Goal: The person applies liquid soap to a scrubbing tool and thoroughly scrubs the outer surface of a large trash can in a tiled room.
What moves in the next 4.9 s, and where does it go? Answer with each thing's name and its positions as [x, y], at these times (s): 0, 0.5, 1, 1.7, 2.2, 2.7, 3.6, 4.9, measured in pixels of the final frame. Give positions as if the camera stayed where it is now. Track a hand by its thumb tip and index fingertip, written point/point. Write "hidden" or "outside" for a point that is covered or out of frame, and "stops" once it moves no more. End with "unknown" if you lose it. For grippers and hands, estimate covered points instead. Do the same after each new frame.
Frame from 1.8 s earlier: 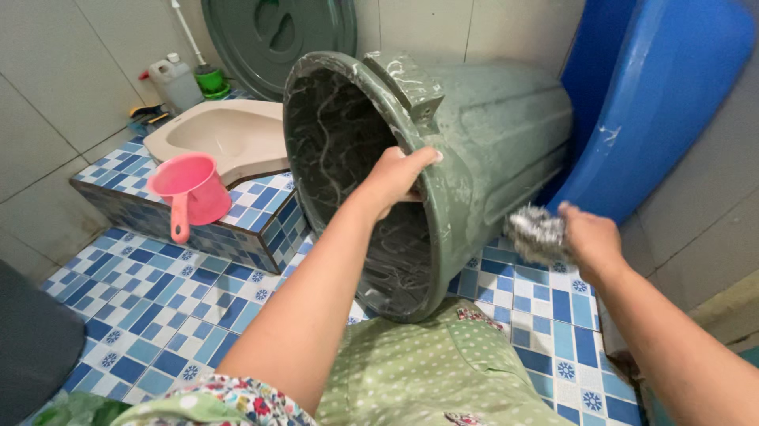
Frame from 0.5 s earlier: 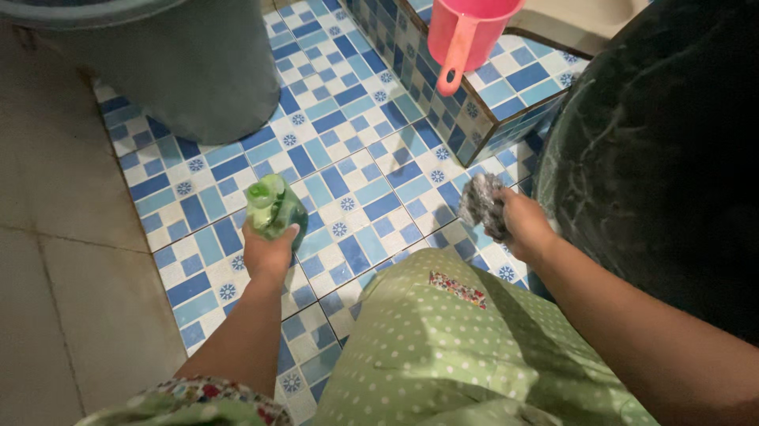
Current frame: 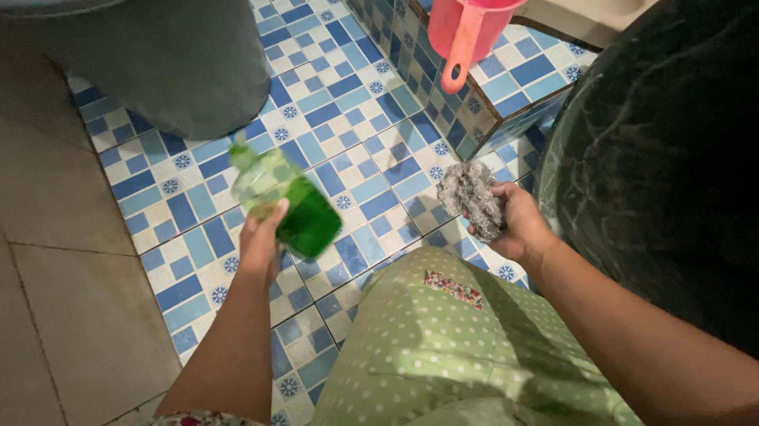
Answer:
steel wool scrubber: [472, 199] [513, 186] [521, 198] [509, 203] [507, 208] [504, 202] [507, 224] [512, 216]
green liquid soap bottle: [288, 204] [427, 193] [441, 175] [432, 181] [430, 181] [408, 186] [305, 226] [284, 188]
left hand: [288, 204]/[277, 203] [449, 152]/[412, 171] [467, 159]/[411, 145] [453, 167]/[398, 157] [452, 168]/[403, 165] [424, 172]/[383, 159] [301, 211]/[278, 227] [300, 216]/[245, 206]
right hand: [494, 190]/[475, 185] [532, 167]/[509, 154] [541, 175]/[505, 162] [527, 183]/[499, 175] [526, 188]/[497, 181] [529, 191]/[492, 177] [531, 211]/[495, 199] [539, 208]/[505, 195]

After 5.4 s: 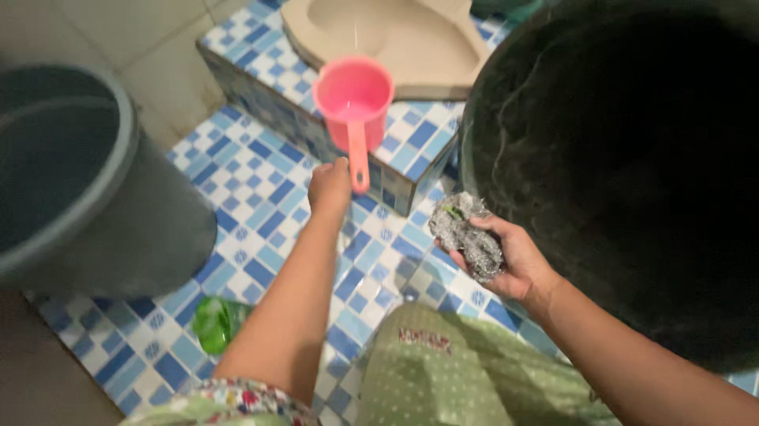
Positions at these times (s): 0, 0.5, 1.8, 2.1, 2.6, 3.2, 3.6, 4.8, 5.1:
large green trash can: [623, 178] [623, 178] [623, 178] [738, 133] [726, 144] [742, 141] [706, 134] [697, 151] [688, 142]
steel wool scrubber: [466, 235] outside outside outside [692, 40] [714, 22] outside outside outside
pink plastic water dipper: [353, 103] [381, 63] outside outside [410, 94] [419, 83] stops
left hand: [342, 160]/[336, 168] [362, 116]/[369, 136] outside outside/[439, 35] [407, 119]/[405, 144] [608, 61]/[563, 64] [580, 33]/[545, 51] [539, 35]/[510, 44] [539, 31]/[507, 41]
right hand: [473, 219]/[450, 216] outside [718, 13]/outside outside [698, 47]/[691, 24] [699, 25]/[703, 10] outside outside outside

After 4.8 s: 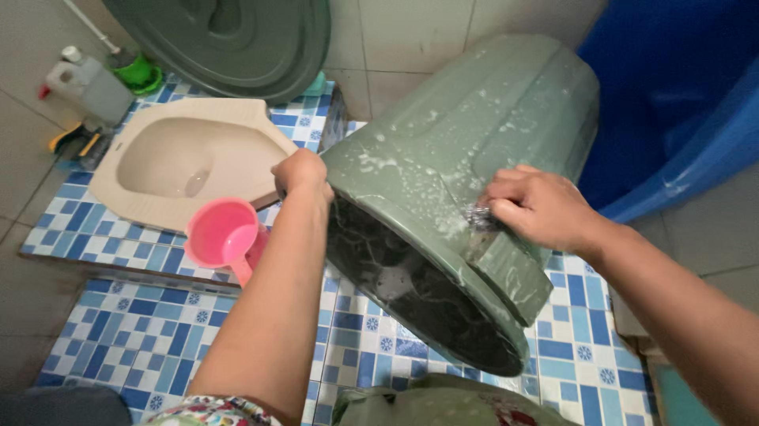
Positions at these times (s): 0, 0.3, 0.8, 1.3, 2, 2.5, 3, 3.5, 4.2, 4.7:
large green trash can: [451, 195] [442, 191] [442, 196] [446, 199] [433, 200] [441, 202] [457, 199] stops
steel wool scrubber: [482, 214] [474, 228] [476, 232] [485, 216] [505, 198] [457, 145] [422, 130] [474, 111] [434, 186] [460, 94]
left hand: [301, 155]/[289, 163] [300, 152]/[285, 161] [306, 153]/[288, 167] [307, 152]/[289, 171] [314, 146]/[308, 159] [320, 146]/[289, 158] [318, 146]/[306, 143] [321, 147]/[321, 149] [307, 145]/[317, 137] [309, 145]/[318, 142]
right hand: [491, 210]/[475, 208] [475, 212]/[479, 216] [463, 208]/[482, 212] [477, 195]/[503, 200] [495, 166]/[516, 177] [438, 158]/[461, 133] [424, 139]/[416, 116] [465, 122]/[459, 104] [447, 217]/[400, 195] [458, 107]/[459, 90]

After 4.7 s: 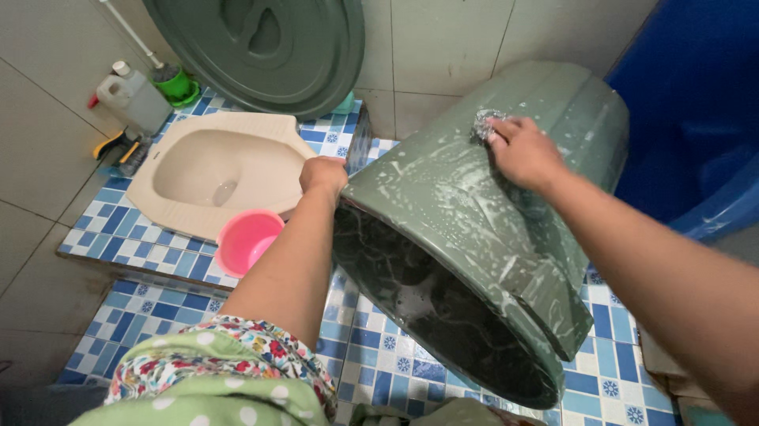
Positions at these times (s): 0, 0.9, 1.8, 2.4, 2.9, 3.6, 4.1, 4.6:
large green trash can: [477, 225] [477, 227] [476, 225] [477, 225] [472, 220] [496, 243] [499, 242] [490, 238]
steel wool scrubber: [489, 125] [420, 173] [351, 174] [394, 190] [466, 240] [525, 251] [417, 193] [500, 262]
left hand: [335, 168]/[345, 164] [330, 169]/[341, 165] [330, 169]/[342, 162] [326, 171]/[337, 162] [322, 175]/[335, 165] [535, 269]/[513, 226] [415, 206]/[405, 180] [496, 285]/[494, 253]
right hand: [487, 139]/[487, 121] [434, 193]/[421, 165] [364, 180]/[355, 159] [403, 197]/[381, 194] [496, 257]/[460, 251] [542, 219]/[524, 189] [554, 229]/[536, 202] [559, 220]/[546, 195]

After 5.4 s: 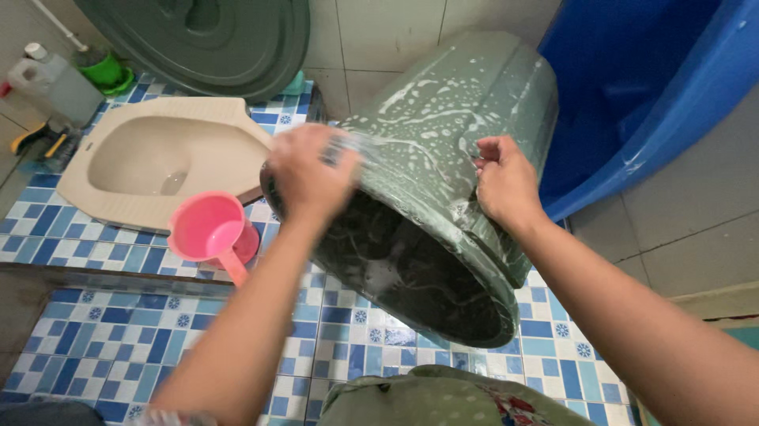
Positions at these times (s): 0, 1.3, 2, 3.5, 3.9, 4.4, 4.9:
steel wool scrubber: [347, 149] [397, 175] [356, 150] [482, 194] [338, 137] [456, 198] [420, 192]
left hand: [351, 157]/[340, 143] [390, 173]/[385, 158] [345, 151]/[339, 139] [483, 215]/[478, 194] [325, 139]/[335, 120] [442, 216]/[450, 211] [407, 191]/[387, 178]
right hand: [491, 164]/[481, 146] [487, 158]/[475, 143] [487, 159]/[477, 141] [541, 134]/[514, 140] [526, 142]/[506, 148] [519, 141]/[499, 147] [520, 141]/[500, 145]

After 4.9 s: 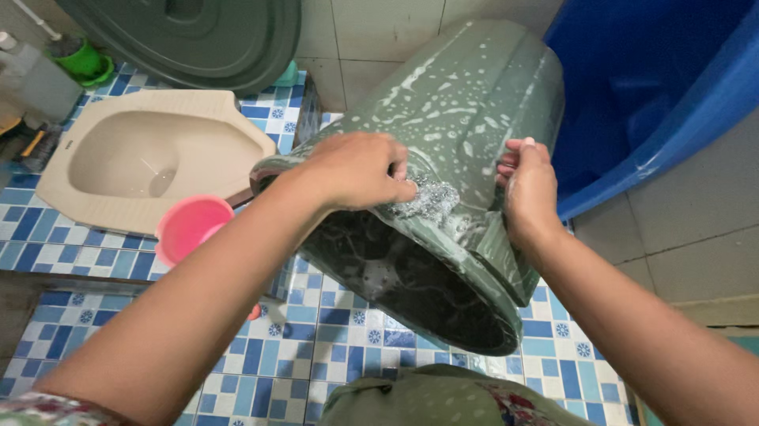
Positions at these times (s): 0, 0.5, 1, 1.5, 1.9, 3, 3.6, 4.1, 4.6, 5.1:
steel wool scrubber: [425, 199] [290, 140] [474, 185] [408, 139] [429, 144] [391, 127] [412, 149] [322, 113] [467, 98] [448, 139]
left hand: [411, 199]/[390, 183] [279, 147]/[272, 154] [460, 173]/[462, 145] [387, 142]/[390, 128] [425, 134]/[413, 106] [303, 141]/[296, 143] [298, 142]/[289, 144] [293, 134]/[292, 130] [286, 137]/[292, 135] [282, 134]/[288, 135]
right hand: [530, 141]/[508, 145] [525, 140]/[505, 144] [535, 148]/[515, 151] [535, 148]/[514, 150] [463, 162]/[462, 134] [408, 156]/[387, 143] [436, 176]/[426, 171] [342, 132]/[320, 131] [461, 139]/[451, 117] [475, 181]/[458, 167]

